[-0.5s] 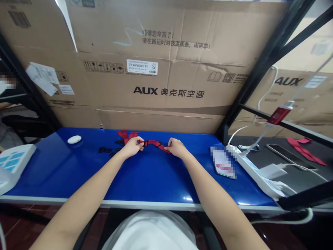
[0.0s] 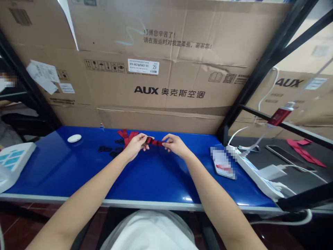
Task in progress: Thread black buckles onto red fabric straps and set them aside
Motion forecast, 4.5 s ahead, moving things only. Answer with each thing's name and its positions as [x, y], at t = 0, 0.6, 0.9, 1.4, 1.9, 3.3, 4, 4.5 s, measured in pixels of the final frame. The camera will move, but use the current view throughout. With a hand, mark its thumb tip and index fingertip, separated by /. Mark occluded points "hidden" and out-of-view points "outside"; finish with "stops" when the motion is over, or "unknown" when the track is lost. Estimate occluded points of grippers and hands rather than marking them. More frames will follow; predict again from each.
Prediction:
left hand: [149, 136]/[149, 140] [155, 141]/[156, 139] [156, 146]/[157, 143] [159, 149]/[159, 141] [160, 150]/[158, 142] [154, 146]/[152, 144] [158, 155]/[160, 151] [160, 151]/[162, 144]
right hand: [163, 145]/[163, 143] [157, 145]/[157, 148] [156, 148]/[157, 152] [158, 145]/[159, 148] [158, 146]/[160, 148] [155, 151]/[155, 145] [161, 147]/[164, 141] [163, 146]/[163, 141]

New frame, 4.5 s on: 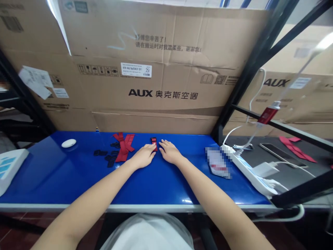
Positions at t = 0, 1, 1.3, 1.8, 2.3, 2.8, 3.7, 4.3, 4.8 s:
red strap with black buckles: [155, 144] [154, 144] [154, 144] [154, 144] [154, 144] [154, 144] [169, 140] [180, 140] [180, 140]
red fabric strap: hidden [117, 149] [117, 149] [117, 149] [117, 149] [117, 149] [117, 146] [146, 149] [159, 153]
left hand: [156, 152]/[158, 146] [153, 152]/[150, 143] [153, 152]/[150, 143] unknown

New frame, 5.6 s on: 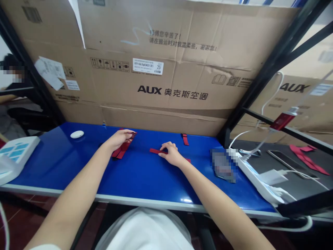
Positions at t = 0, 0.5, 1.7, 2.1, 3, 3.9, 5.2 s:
red fabric strap: [164, 153] [154, 144] [162, 151] [168, 152] [157, 151] [157, 147] [155, 145]
black plastic buckle: [132, 135] [150, 139] [155, 144] [165, 145] hidden hidden hidden
left hand: [134, 136]/[135, 134] [150, 140]/[150, 137] [152, 146]/[152, 146] unknown
right hand: [160, 154]/[161, 151] [154, 145]/[156, 148] [157, 144]/[159, 144] [163, 140]/[166, 142] [154, 147]/[155, 148] [157, 146]/[157, 145] [156, 146]/[156, 145]

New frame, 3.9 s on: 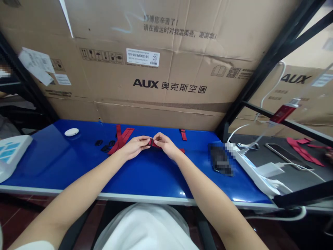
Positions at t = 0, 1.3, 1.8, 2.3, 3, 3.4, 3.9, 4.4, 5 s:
black plastic buckle: [151, 142] [152, 144] [153, 144] [153, 143] [142, 138] [150, 139] [152, 144] [155, 140] [156, 141]
left hand: [150, 141]/[151, 139] [154, 145]/[156, 142] [151, 146]/[153, 142] [155, 143]/[154, 140] [141, 138]/[140, 136] [152, 137]/[147, 137] [154, 141]/[151, 139] [156, 145]/[155, 137] [157, 144]/[158, 138]
right hand: [155, 142]/[155, 141] [154, 142]/[153, 141] [155, 145]/[157, 146] [153, 143]/[156, 141] [162, 143]/[165, 140] [155, 140]/[153, 139] [154, 144]/[156, 148] [158, 139]/[158, 142] [158, 139]/[160, 144]

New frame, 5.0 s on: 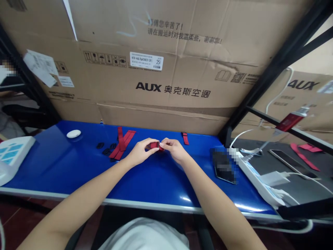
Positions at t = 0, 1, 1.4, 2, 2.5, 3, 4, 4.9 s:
left hand: [159, 149]/[160, 143] [157, 149]/[159, 143] [156, 151]/[158, 146] [157, 153]/[159, 148] [157, 156]/[161, 151] [158, 155]/[161, 150] [155, 147]/[153, 145] [157, 154]/[160, 151]
right hand: [160, 144]/[162, 148] [160, 146]/[160, 147] [158, 149]/[158, 150] [158, 151]/[159, 151] [159, 153]/[160, 155] [158, 152]/[160, 152] [156, 151]/[156, 144] [165, 152]/[166, 143]

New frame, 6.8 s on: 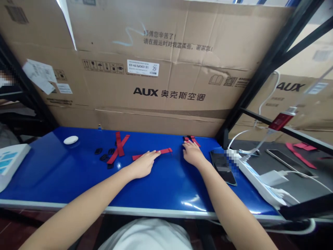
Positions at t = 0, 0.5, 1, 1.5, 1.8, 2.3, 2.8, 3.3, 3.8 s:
red fabric strap: [152, 154] [159, 158] [163, 161] [168, 154] [166, 154] [163, 156] [173, 153] [170, 154] [166, 155]
black plastic buckle: [111, 151] [111, 151] [129, 150] [151, 150] [152, 150] [155, 155] [167, 149] [164, 149] hidden
black plastic buckle: [104, 158] [104, 158] [104, 158] [104, 158] [104, 158] [104, 158] [103, 158] [128, 144] [152, 153]
left hand: [154, 162]/[161, 154] [117, 149]/[114, 148] unknown
right hand: [182, 151]/[180, 145] [166, 158]/[167, 157] [155, 168]/[155, 162] [156, 154]/[156, 156] [158, 152]/[156, 154] [155, 154]/[156, 154] [163, 148]/[163, 149] [159, 148]/[161, 150] [157, 152]/[159, 153]

